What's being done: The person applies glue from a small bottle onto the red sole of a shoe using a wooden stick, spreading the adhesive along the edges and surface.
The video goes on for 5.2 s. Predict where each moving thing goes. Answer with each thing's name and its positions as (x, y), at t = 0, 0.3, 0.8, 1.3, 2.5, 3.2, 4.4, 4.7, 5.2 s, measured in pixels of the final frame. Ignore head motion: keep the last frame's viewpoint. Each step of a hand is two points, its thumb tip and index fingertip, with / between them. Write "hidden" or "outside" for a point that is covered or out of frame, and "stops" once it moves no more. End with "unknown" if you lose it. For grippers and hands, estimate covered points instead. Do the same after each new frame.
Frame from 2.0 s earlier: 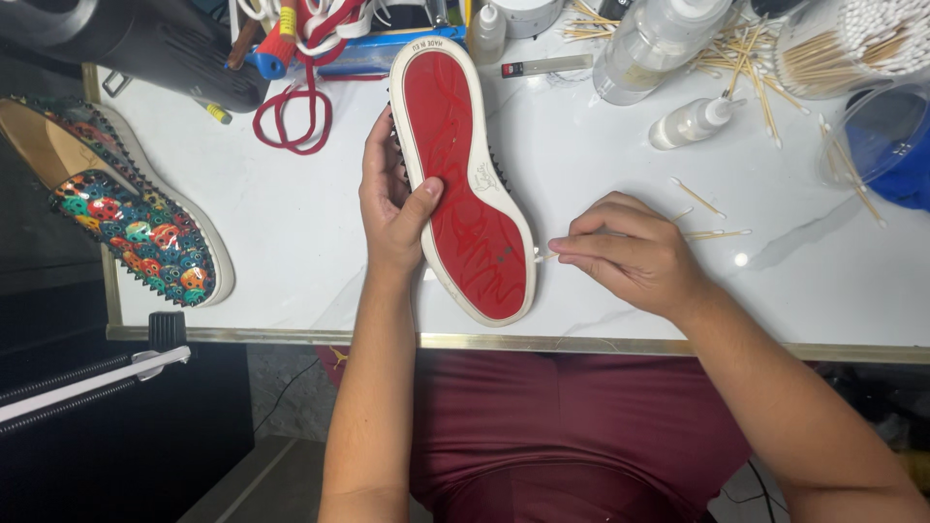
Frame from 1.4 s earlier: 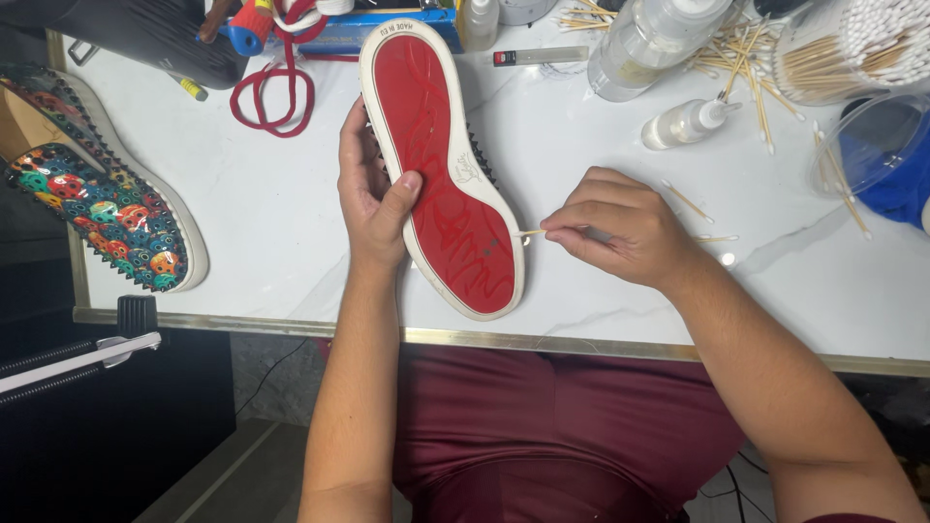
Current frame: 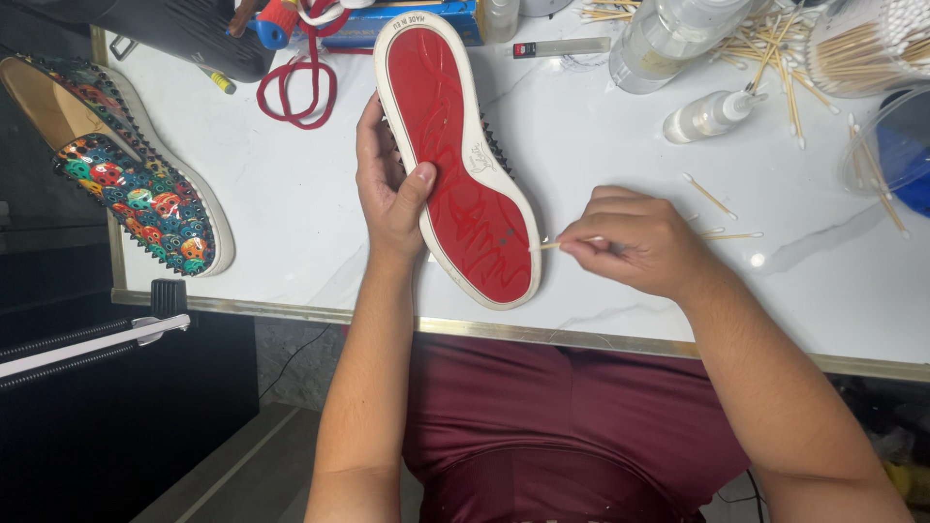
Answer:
wooden cotton swab: (559, 244) (559, 228) (563, 239) (563, 240) (590, 229) (577, 216) (591, 225) (587, 231) (584, 234)
right hand: (564, 245)/(565, 241) (567, 229)/(568, 224) (568, 241)/(571, 238) (564, 245)/(566, 239) (589, 235)/(591, 231) (579, 219)/(586, 218) (592, 230)/(592, 225) (585, 236)/(588, 230) (584, 241)/(591, 233)

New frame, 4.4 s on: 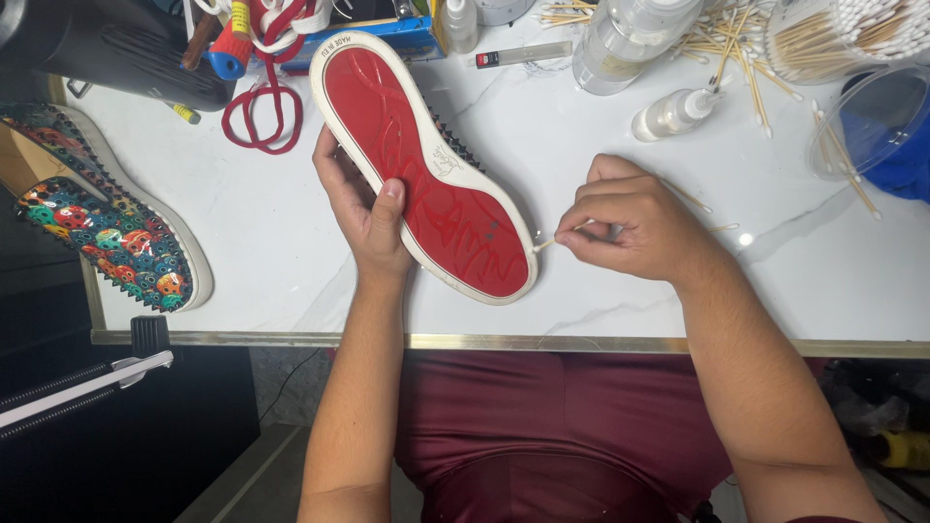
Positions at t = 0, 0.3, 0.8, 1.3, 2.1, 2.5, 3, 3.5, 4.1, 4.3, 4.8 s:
red-soled studded sneaker: (423, 170) (424, 170) (423, 170) (423, 168) (434, 181) (421, 174) (455, 190) stops
wooden cotton swab: (562, 235) (559, 242) (556, 245) (560, 247) (543, 209) (581, 204) (616, 208) (629, 209) (595, 158) (580, 140) (579, 133)
small clear glue bottle: (673, 113) (673, 113) (673, 113) (673, 113) (673, 113) (673, 113) (673, 113) (673, 113) (709, 145) (693, 146) (668, 154)
left hand: (396, 184)/(342, 120) (397, 184)/(342, 120) (395, 183)/(342, 120) (395, 184)/(342, 120) (407, 189)/(352, 121) (406, 180)/(293, 135) (563, 224)/(595, 159) (612, 217)/(601, 207) (583, 166)/(568, 152) (570, 155)/(555, 147) (570, 145)/(556, 139)
right hand: (563, 240)/(563, 236) (557, 247)/(560, 241) (556, 251)/(562, 244) (559, 253)/(564, 248) (551, 206)/(552, 207) (588, 205)/(586, 205) (605, 206)/(609, 188) (623, 218)/(666, 187) (684, 152)/(739, 109) (669, 161)/(718, 110) (665, 174)/(687, 121)

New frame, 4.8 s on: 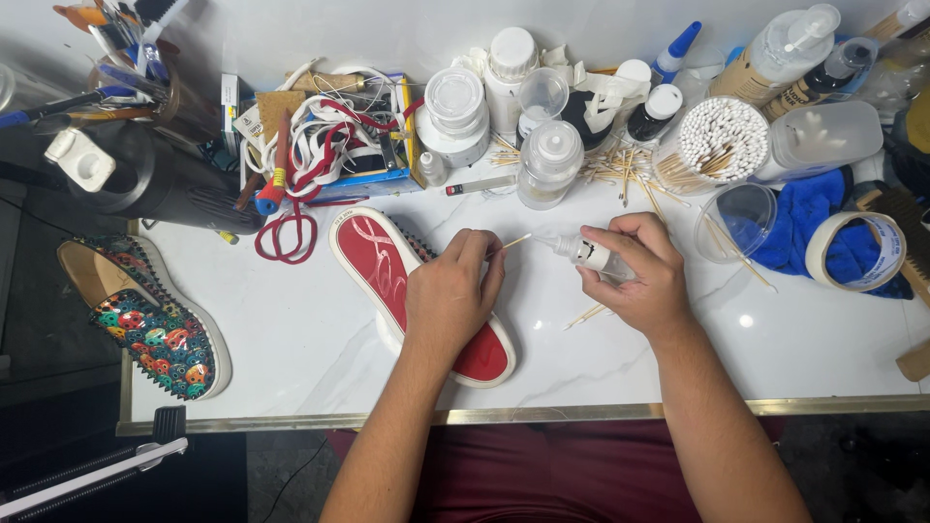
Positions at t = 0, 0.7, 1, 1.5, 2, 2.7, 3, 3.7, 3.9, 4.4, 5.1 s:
red-soled studded sneaker: (411, 291) (411, 291) (411, 291) (411, 291) (411, 291) (441, 277) (425, 287) (423, 280) stops
wooden cotton swab: (507, 244) (510, 246) (516, 242) (539, 249) (540, 239) (574, 264) (557, 316) (533, 329) (533, 322) (534, 328) (525, 320)
small clear glue bottle: (593, 254) (593, 259) (599, 258) (605, 227) (592, 219) stops
left hand: (502, 253)/(490, 250) (503, 254)/(491, 253) (505, 253)/(496, 250) (524, 257)/(516, 249) (531, 253)/(521, 246) (495, 308)/(499, 283) (462, 310)/(473, 277) (475, 306)/(468, 271) stops
right hand: (585, 270)/(587, 231) (583, 270)/(583, 233) (587, 268)/(588, 231) (598, 233)/(635, 192) (534, 251)/(525, 243) (565, 278)/(564, 273) (547, 316)/(545, 307) (536, 330)/(534, 322) (536, 328)/(532, 320) (535, 330)/(532, 326) (530, 320)/(527, 314)

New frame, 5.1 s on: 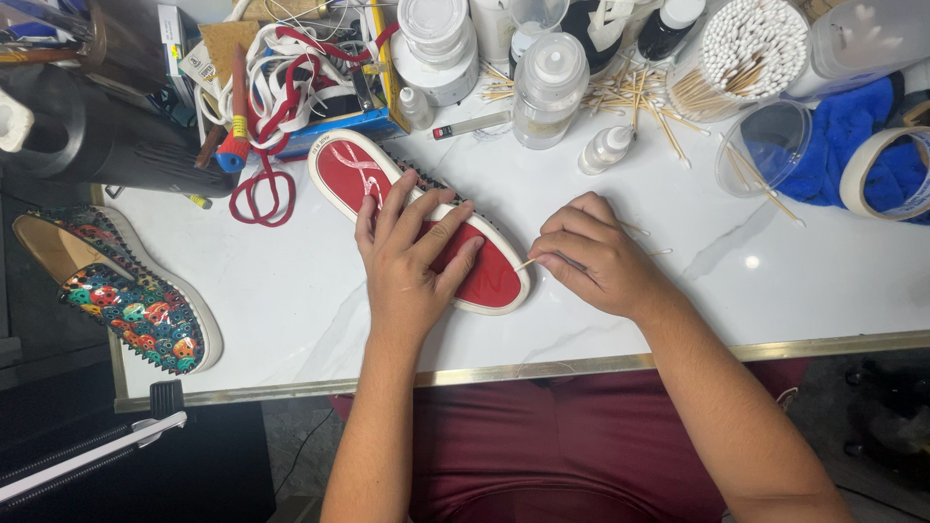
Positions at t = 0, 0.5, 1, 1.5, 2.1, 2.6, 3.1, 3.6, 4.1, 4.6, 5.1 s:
red-soled studded sneaker: (418, 222) (418, 222) (417, 223) (409, 237) (389, 258) stops
wooden cotton swab: (535, 260) (538, 270) (538, 258) (542, 281) (527, 257) (526, 274) (523, 271) (524, 270) (522, 265) (525, 270) (521, 256)
left hand: (480, 246)/(469, 210) (478, 245)/(469, 210) (478, 245)/(469, 210) (469, 250)/(457, 217) (448, 252)/(430, 223) stops
right hand: (540, 260)/(537, 254) (543, 271)/(544, 265) (541, 263)/(541, 259) (551, 281)/(546, 273) (538, 257)/(527, 253) (539, 269)/(528, 266) (542, 266)/(525, 263) (540, 268)/(525, 265) (534, 265)/(526, 262) (536, 266)/(528, 263) (543, 252)/(526, 253)

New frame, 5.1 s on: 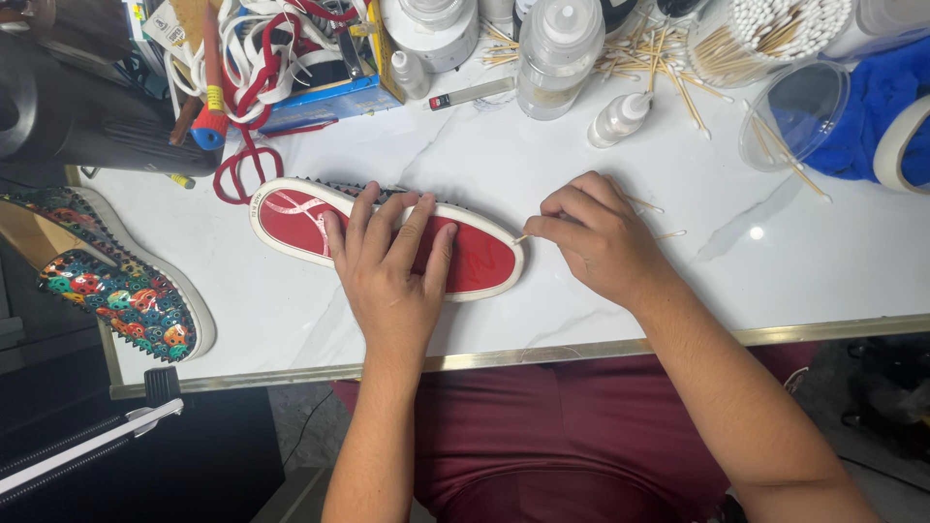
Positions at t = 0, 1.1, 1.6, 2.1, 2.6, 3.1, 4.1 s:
wooden cotton swab: (529, 235) (534, 268) stops
right hand: (552, 231)/(534, 232) (548, 270)/(541, 260) (545, 272)/(538, 262) (545, 273)/(537, 262) (548, 268)/(541, 258) stops

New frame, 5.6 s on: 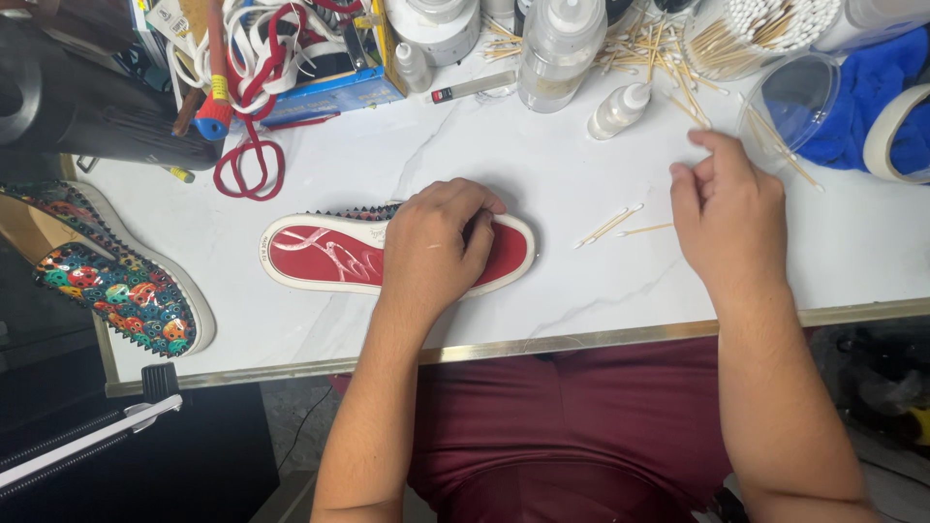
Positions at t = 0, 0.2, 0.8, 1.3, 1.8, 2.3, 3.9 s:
small clear glue bottle: (618, 112) (618, 112) (618, 112) (618, 112) (618, 112) (611, 117) (609, 185)
wooden cotton swab: (683, 110) (683, 110) (663, 114) (638, 173) (521, 186) (519, 179) (511, 174)
left hand: (482, 218)/(491, 214) (482, 216)/(491, 212) (481, 216)/(488, 211) (483, 209)/(490, 204) (515, 211)/(491, 187) (505, 188)/(496, 192) (503, 188)/(492, 192)
right hand: (675, 171)/(690, 144) (676, 131)/(694, 109) (665, 127)/(672, 122) (635, 180)/(645, 177) (523, 180)/(530, 168) (589, 145)/(640, 105) (604, 198)/(613, 162)

